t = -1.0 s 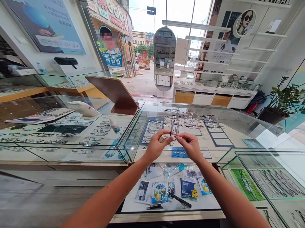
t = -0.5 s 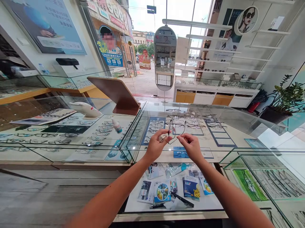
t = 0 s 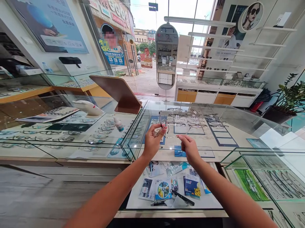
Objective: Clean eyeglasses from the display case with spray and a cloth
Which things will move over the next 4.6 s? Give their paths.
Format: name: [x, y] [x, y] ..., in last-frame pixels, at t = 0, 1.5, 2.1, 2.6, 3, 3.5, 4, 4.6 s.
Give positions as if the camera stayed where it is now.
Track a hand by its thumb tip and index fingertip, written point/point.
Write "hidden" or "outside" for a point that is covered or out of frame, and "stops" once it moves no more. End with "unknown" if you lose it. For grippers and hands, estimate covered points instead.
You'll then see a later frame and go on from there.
thin-framed eyeglasses: [165, 129] [178, 134] [185, 130] [184, 133] [185, 131] [185, 129] [179, 134] [175, 139]
beige cleaning cloth: [157, 132] [168, 142] [165, 139] [153, 136] stops
small spray bottle: [118, 124] [118, 124] [118, 124] [118, 124] [117, 125] [148, 119] [156, 129] [167, 132]
left hand: [166, 128]/[164, 127] [180, 142]/[172, 133] [172, 136]/[169, 132] [151, 127]/[145, 118] [127, 123]/[113, 120] [154, 119]/[152, 119] [150, 113]/[157, 134] [171, 128]/[166, 140]
right hand: [179, 135]/[176, 137] [175, 139]/[172, 136] [182, 133]/[180, 132] [181, 135]/[178, 134] [182, 134]/[180, 132] [183, 132]/[180, 131] [178, 135]/[175, 137] [175, 139]/[171, 143]

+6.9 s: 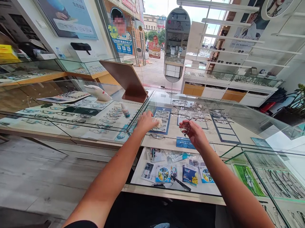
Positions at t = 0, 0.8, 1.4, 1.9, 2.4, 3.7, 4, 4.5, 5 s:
thin-framed eyeglasses: [185, 128] [185, 128] [186, 126] [185, 126] [186, 124] [201, 83] [203, 88] [197, 88] [194, 88]
beige cleaning cloth: [157, 123] [155, 120] [175, 126] [181, 127] [181, 131] [192, 101] [197, 107] [192, 106] [189, 105]
left hand: [157, 122]/[152, 117] [156, 114]/[154, 115] [179, 122]/[172, 121] [183, 124]/[175, 126] [187, 130]/[183, 126] [206, 92]/[196, 100] [203, 98]/[191, 111] [196, 94]/[191, 105] [203, 104]/[193, 101]
right hand: [189, 121]/[184, 122] [188, 121]/[184, 122] [189, 121]/[184, 122] [189, 122]/[184, 123] [189, 122]/[184, 123] [201, 87]/[187, 86] [204, 92]/[193, 92] [197, 93]/[186, 93] [195, 93]/[187, 93]

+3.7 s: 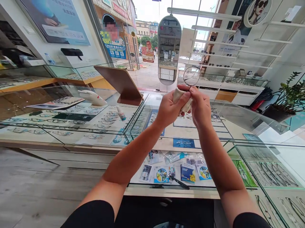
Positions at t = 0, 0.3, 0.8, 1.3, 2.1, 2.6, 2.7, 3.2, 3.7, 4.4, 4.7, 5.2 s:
thin-framed eyeglasses: [190, 85] [191, 89] [187, 89] [184, 90] [185, 92] [185, 91] [184, 91] [185, 92] [187, 93] [175, 107] [178, 105] [177, 109]
beige cleaning cloth: [182, 99] [185, 105] [180, 105] [180, 105] [179, 106] [179, 106] [179, 106] [180, 105] [177, 104] [169, 97] [170, 97] [171, 98]
left hand: [193, 92]/[187, 100] [191, 97]/[183, 110] [185, 94]/[183, 105] [192, 103]/[185, 102] [183, 95]/[181, 105] [190, 106]/[185, 104] [188, 101]/[184, 103] [188, 109]/[184, 106] [178, 95]/[177, 106] [171, 89]/[170, 100] [175, 100]/[173, 97] [172, 88]/[170, 102]
right hand: [190, 88]/[178, 88] [193, 92]/[184, 93] [187, 93]/[178, 94] [186, 93]/[178, 94] [186, 95]/[178, 98] [185, 95]/[180, 96] [184, 95]/[179, 96] [186, 94]/[182, 95] [189, 92]/[185, 93] [175, 105]/[172, 108] [178, 103]/[175, 108] [176, 105]/[174, 111]

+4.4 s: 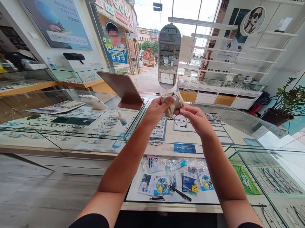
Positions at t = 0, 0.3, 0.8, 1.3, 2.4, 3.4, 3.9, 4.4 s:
thin-framed eyeglasses: [179, 113] [181, 111] [180, 115] [180, 114] [182, 112] [180, 117] [181, 116] [187, 105]
left hand: [174, 96]/[173, 105] [179, 106]/[176, 103] [176, 95]/[173, 107] [184, 101]/[176, 104] [181, 108]/[177, 104] [178, 94]/[173, 108] [185, 102]/[176, 105] [171, 94]/[168, 103]
right hand: [179, 111]/[175, 114] [181, 110]/[178, 114] [180, 112]/[177, 117] [179, 110]/[176, 116] [182, 109]/[181, 114] [177, 112]/[175, 118] [180, 111]/[177, 115] [189, 104]/[186, 109]

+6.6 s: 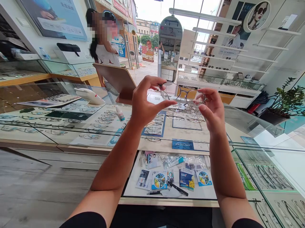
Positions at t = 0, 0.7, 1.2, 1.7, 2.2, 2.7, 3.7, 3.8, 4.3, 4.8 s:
thin-framed eyeglasses: [183, 94] [185, 91] [188, 88] stops
left hand: [174, 94]/[164, 84] [173, 92]/[165, 82] [176, 99]/[164, 79] [171, 95]/[165, 79] [174, 96]/[166, 80] [174, 94]/[168, 78] [175, 94]/[168, 80] [175, 94]/[167, 80] stops
right hand: [197, 104]/[197, 92] [192, 103]/[199, 86] [197, 102]/[202, 84] [197, 99]/[203, 86] [196, 99]/[202, 85] [196, 99]/[205, 84] stops

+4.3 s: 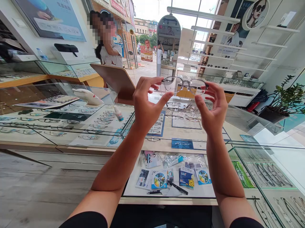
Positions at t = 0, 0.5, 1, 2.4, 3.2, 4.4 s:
thin-framed eyeglasses: [185, 86] [185, 86] [185, 84] [181, 86] [183, 90] [183, 93]
right hand: [196, 98]/[203, 82] [195, 98]/[202, 82] [196, 99]/[207, 80] [193, 96]/[197, 84] [202, 92]/[198, 94] [207, 94]/[199, 92]

